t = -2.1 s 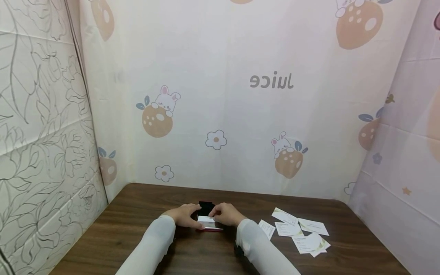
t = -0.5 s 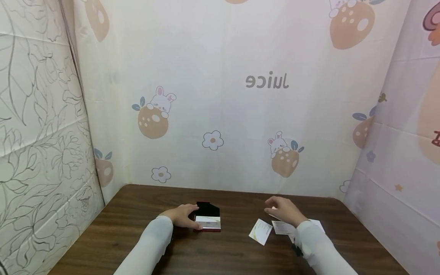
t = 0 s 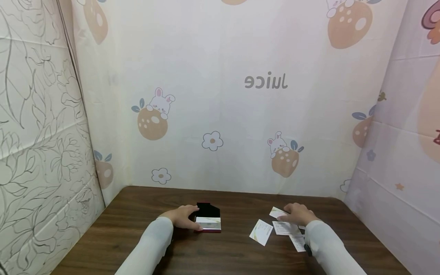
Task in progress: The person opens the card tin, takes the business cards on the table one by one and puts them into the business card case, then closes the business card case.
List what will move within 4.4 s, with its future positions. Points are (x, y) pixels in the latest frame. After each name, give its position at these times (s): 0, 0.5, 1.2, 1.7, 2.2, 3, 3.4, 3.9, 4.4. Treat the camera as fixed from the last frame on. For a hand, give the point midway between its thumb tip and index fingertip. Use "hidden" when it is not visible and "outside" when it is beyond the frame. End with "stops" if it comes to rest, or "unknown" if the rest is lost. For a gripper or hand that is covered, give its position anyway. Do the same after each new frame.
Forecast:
white business card: (278, 214) (280, 215) (279, 214) (279, 212) (281, 212) (257, 207) (235, 209) (213, 210) (208, 215)
right hand: (289, 215) (291, 218) (290, 216) (291, 211) (293, 209) (268, 203) (245, 204) (223, 205) (217, 209)

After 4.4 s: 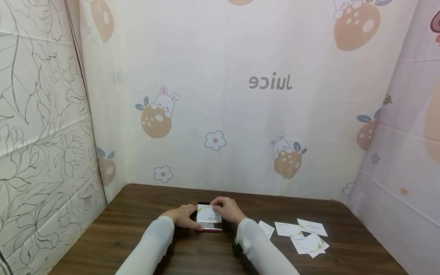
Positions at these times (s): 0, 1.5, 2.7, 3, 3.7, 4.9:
right hand: (218, 208) (219, 221) (257, 222) (269, 232) (271, 235) (268, 228)

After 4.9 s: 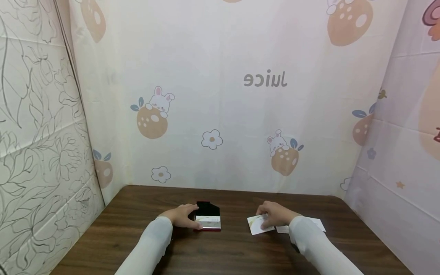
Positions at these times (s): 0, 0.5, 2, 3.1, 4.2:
white business card: (259, 225) (259, 222) (219, 206) (207, 215) (207, 219)
right hand: (267, 225) (266, 218) (227, 201) (216, 211) (217, 220)

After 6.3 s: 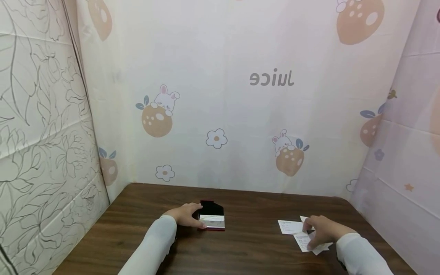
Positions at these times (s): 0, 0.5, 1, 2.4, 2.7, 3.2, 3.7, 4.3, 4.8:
white business card: (305, 241) hidden hidden (310, 239) (302, 232) (267, 218) (229, 209) (212, 212) (211, 213)

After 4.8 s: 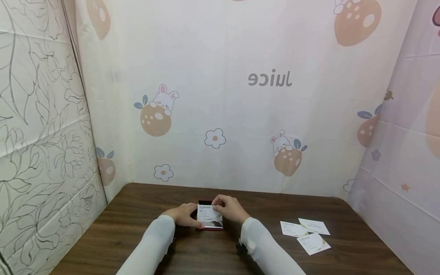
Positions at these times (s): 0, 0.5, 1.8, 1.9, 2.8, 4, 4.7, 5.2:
right hand: (219, 208) (220, 211) (220, 218) (221, 218) (277, 208) (316, 227) stops

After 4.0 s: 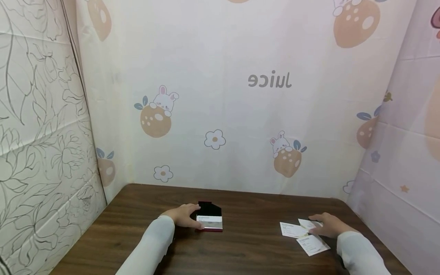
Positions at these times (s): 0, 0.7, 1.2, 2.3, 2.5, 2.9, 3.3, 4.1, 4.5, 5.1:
white business card: (310, 226) (309, 226) (310, 225) (317, 227) (314, 225) (302, 220) (273, 214) (216, 209) (210, 213) (210, 215)
right hand: (316, 228) (319, 229) (319, 228) (323, 220) (321, 218) (310, 214) (281, 209) (223, 204) (216, 208) (216, 212)

